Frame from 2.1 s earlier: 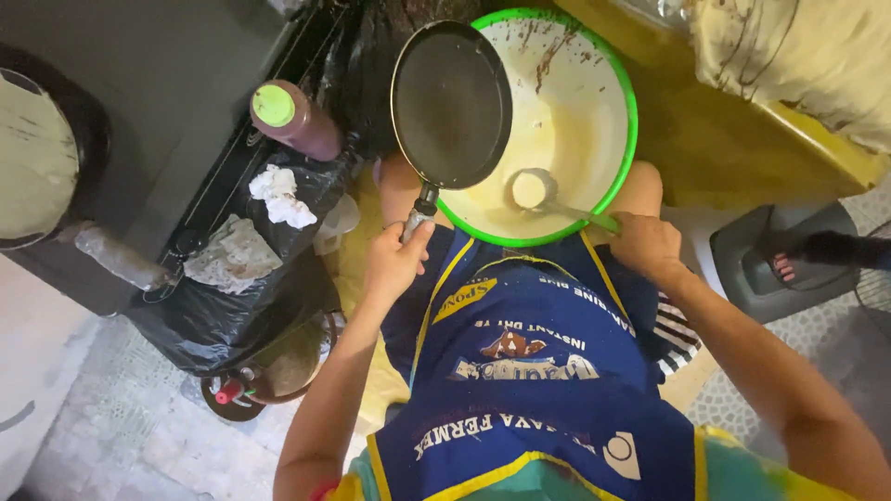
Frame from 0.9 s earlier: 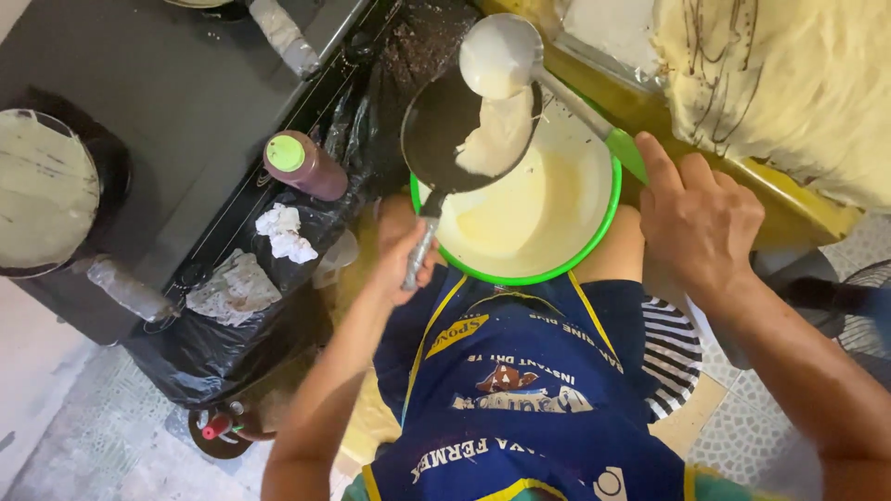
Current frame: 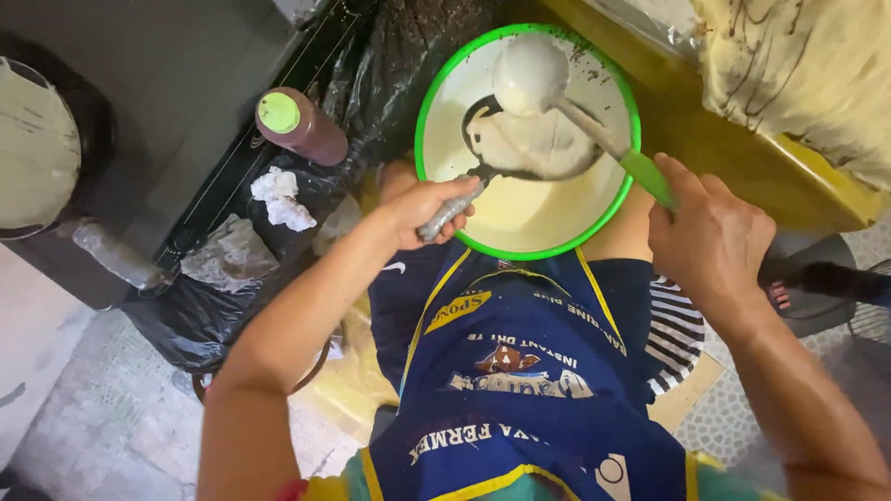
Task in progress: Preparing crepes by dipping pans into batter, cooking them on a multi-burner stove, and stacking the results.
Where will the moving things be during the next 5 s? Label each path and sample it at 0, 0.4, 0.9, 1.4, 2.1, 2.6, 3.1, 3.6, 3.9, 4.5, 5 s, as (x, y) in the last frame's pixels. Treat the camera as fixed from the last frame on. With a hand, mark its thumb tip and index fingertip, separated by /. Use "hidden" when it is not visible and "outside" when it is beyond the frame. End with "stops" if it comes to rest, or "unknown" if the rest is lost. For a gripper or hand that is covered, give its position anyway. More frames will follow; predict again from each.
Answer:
black crepe pan with wrapped handle: (533, 139) (483, 155) (453, 144) (495, 145) (549, 123) (558, 84) (550, 40) (552, 37) (553, 42) (555, 52) (529, 60)
metal ladle with green handle: (592, 129) (608, 167) (579, 216) (621, 154) (612, 94) (566, 134) (590, 127) (623, 146) (632, 147) (612, 151) (618, 152)
left hand: (471, 182)/(467, 212) (445, 235)/(430, 246) (433, 250)/(422, 265) (463, 250)/(464, 261) (504, 265)/(505, 270) (493, 246)/(492, 245) (476, 203)/(470, 207) (482, 184)/(475, 195) (482, 176)/(474, 192) (482, 189)/(483, 206) (474, 200)/(482, 215)
right hand: (665, 207)/(667, 158) (638, 222)/(662, 197) (617, 262)/(625, 241) (667, 234)/(689, 203) (657, 192)/(680, 153) (654, 230)/(662, 196) (675, 231)/(686, 200) (697, 262)/(714, 231) (702, 266)/(720, 231) (688, 260)/(705, 229) (699, 264)/(705, 228)

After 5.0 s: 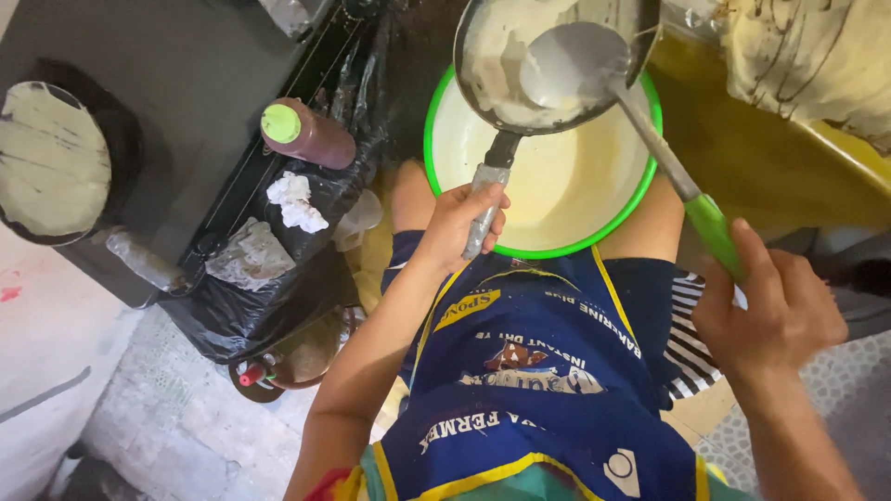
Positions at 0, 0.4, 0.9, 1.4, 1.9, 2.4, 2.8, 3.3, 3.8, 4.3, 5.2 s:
black crepe pan with wrapped handle: (554, 42) (496, 85) (499, 93) (541, 100) (335, 64) (51, 372) (108, 154) (88, 145) (88, 156) stops
black crepe pan with wrapped handle: (50, 161) (50, 161) (50, 161) (50, 161) (50, 161) outside (150, 16) (656, 61) outside outside (141, 160)
metal ladle with green handle: (651, 139) (676, 169) (595, 216) (585, 211) stops
chocolate squeeze bottle with green cap: (308, 135) (308, 135) (308, 135) (308, 135) (308, 135) (308, 135) (308, 135) (308, 135) (308, 135) (308, 135) (334, 129)
left hand: (492, 190)/(501, 205) (464, 221)/(468, 229) (467, 244)/(456, 251) (492, 254)/(480, 259) (346, 304)/(350, 292) (157, 387)/(177, 389) (163, 236)/(196, 236) (143, 234)/(169, 254) (215, 254)/(147, 244) (445, 193)/(425, 149) (311, 295)/(320, 299)
right hand: (734, 263)/(742, 225) (698, 252)/(719, 232) (604, 213)/(625, 195) (605, 136)/(589, 132) (523, 190)/(512, 179) (121, 250)/(145, 257) (324, 139)/(306, 137) (707, 237)/(670, 212) (872, 110)/outside outside (314, 168)/(338, 99)

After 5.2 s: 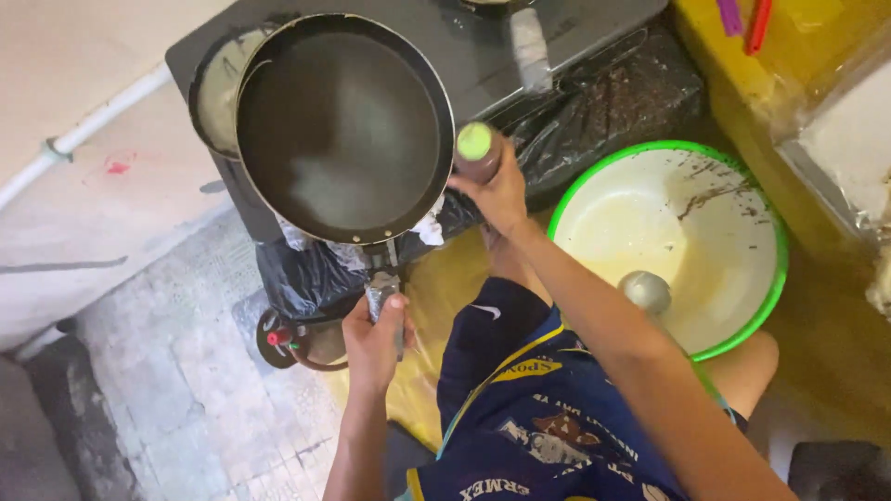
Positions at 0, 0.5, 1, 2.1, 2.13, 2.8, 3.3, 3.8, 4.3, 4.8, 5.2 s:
black crepe pan with wrapped handle: (345, 128) (629, 221) (695, 257) (496, 122) (516, 125) (638, 203) (632, 190) (664, 206) (678, 197) (674, 183) (748, 200)
metal ladle with green handle: (661, 313) (661, 313) (661, 313) (651, 278) (651, 277) (731, 319) (655, 325) (748, 338) (802, 287) (833, 276) (796, 296)
chocolate squeeze bottle with green cap: (480, 157) (673, 302) (811, 339) hidden hidden (484, 158) stops
left hand: (398, 298)/(402, 304) (550, 324)/(528, 341) (594, 343)/(581, 354) (486, 296)/(477, 318) (494, 294)/(483, 315) (555, 310)/(538, 326) (550, 296)/(534, 314) (561, 264)/(539, 261) (584, 251)/(567, 273) (578, 295)/(581, 310) (630, 289)/(620, 313)
right hand: (445, 183)/(493, 132) (664, 331)/(700, 292) (765, 345)/(834, 333) (614, 260)/(626, 244) (646, 283)/(654, 279) (746, 361)/(750, 353) (696, 369)/(686, 353) (805, 416)/(807, 390) (839, 384)/(865, 335) outside (852, 407)/(862, 359)

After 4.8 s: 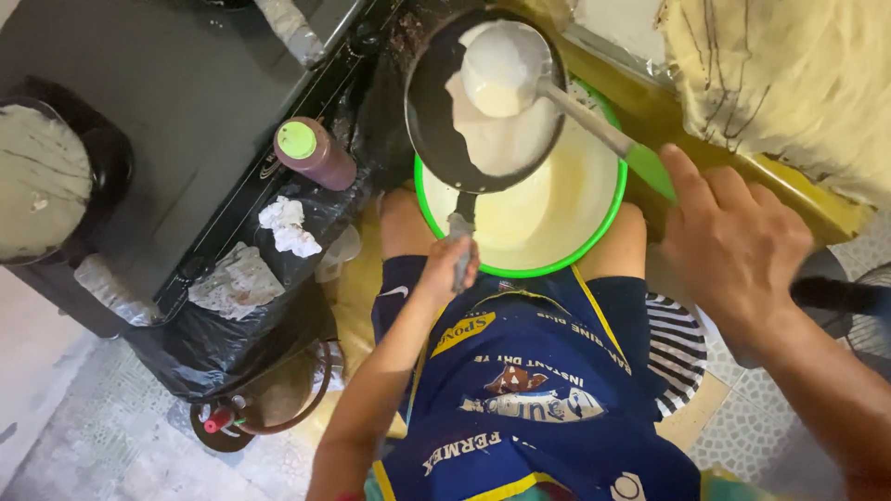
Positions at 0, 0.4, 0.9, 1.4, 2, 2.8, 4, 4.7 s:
black crepe pan with wrapped handle: (484, 100) (536, 88) (582, 136) (534, 125) (570, 149) (514, 150) outside outside
metal ladle with green handle: (585, 118) (571, 151) (611, 134) (616, 195) (573, 235) (568, 230) (586, 243) (586, 243)
left hand: (463, 238)/(473, 250) (492, 211)/(496, 236) (498, 240)/(490, 259) (455, 227)/(429, 231) (462, 241)/(425, 248) (452, 235)/(427, 243) (291, 29)/(320, 52) (386, 129)/(467, 127)
right hand: (696, 187)/(675, 143) (676, 224)/(663, 180) (673, 212)/(689, 172) (668, 252)/(676, 227) (602, 262)/(603, 264) (586, 253)/(596, 238) outside (800, 20)/(792, 31)

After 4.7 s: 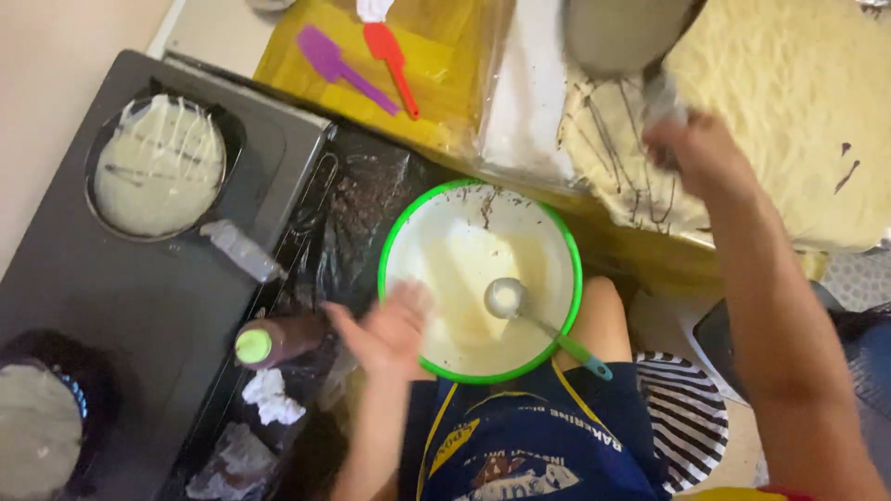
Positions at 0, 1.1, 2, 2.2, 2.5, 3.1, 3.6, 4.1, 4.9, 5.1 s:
black crepe pan with wrapped handle: (629, 28) (495, 68) (209, 393) (376, 311) (458, 304) (401, 310) (109, 428) (393, 274) (387, 278) (384, 274)
metal ladle with green handle: (547, 330) (547, 330) (547, 330) (547, 330) (547, 330) (547, 330) (541, 325) (535, 321) (529, 329) (521, 324)
chocolate squeeze bottle with green cap: (283, 340) (283, 340) (326, 312) (480, 344) (521, 302) (505, 304) (295, 306) (257, 335) stops
left hand: (322, 314)/(395, 290) (468, 318)/(446, 285) (327, 490)/outside (413, 434)/(413, 454) (461, 415)/(460, 429) (419, 430)/(427, 443) (311, 490)/outside (445, 398)/(426, 392) (421, 397)/(417, 418) (410, 391)/(408, 412)
right hand: (653, 130)/(651, 136) (554, 142)/(557, 140) (309, 364)/(321, 291) (460, 383)/(468, 315) (510, 326)/(520, 299) (475, 320)/(511, 269) (283, 344)/(289, 292) (569, 335)/(579, 321) (573, 333)/(574, 336) (568, 336)/(567, 322)

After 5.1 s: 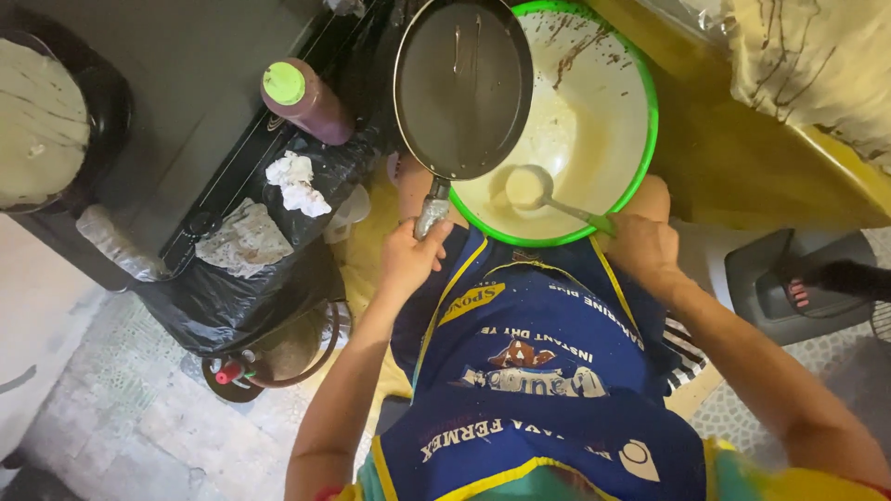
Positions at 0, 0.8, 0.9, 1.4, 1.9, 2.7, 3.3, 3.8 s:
black crepe pan with wrapped handle: (462, 86) (504, 92) (508, 96) (469, 77) (480, 33) (560, 118) (567, 108) (554, 120)
metal ladle with green handle: (568, 209) (618, 160) (604, 147) (598, 60) (589, 107) (621, 103) (668, 83) (587, 210)
left hand: (450, 226)/(438, 248) (449, 191)/(437, 204) (450, 186)/(448, 196) (424, 180)/(433, 201) (483, 211)/(483, 214) (491, 229)/(474, 248) (479, 231)/(471, 246) (455, 228)/(415, 233)
right hand: (607, 237)/(609, 225) (699, 218)/(706, 174) (692, 206)/(696, 157) (695, 152)/(686, 100) (723, 200)/(695, 149) (679, 192)/(703, 145) (721, 188)/(756, 139) (614, 238)/(619, 225)

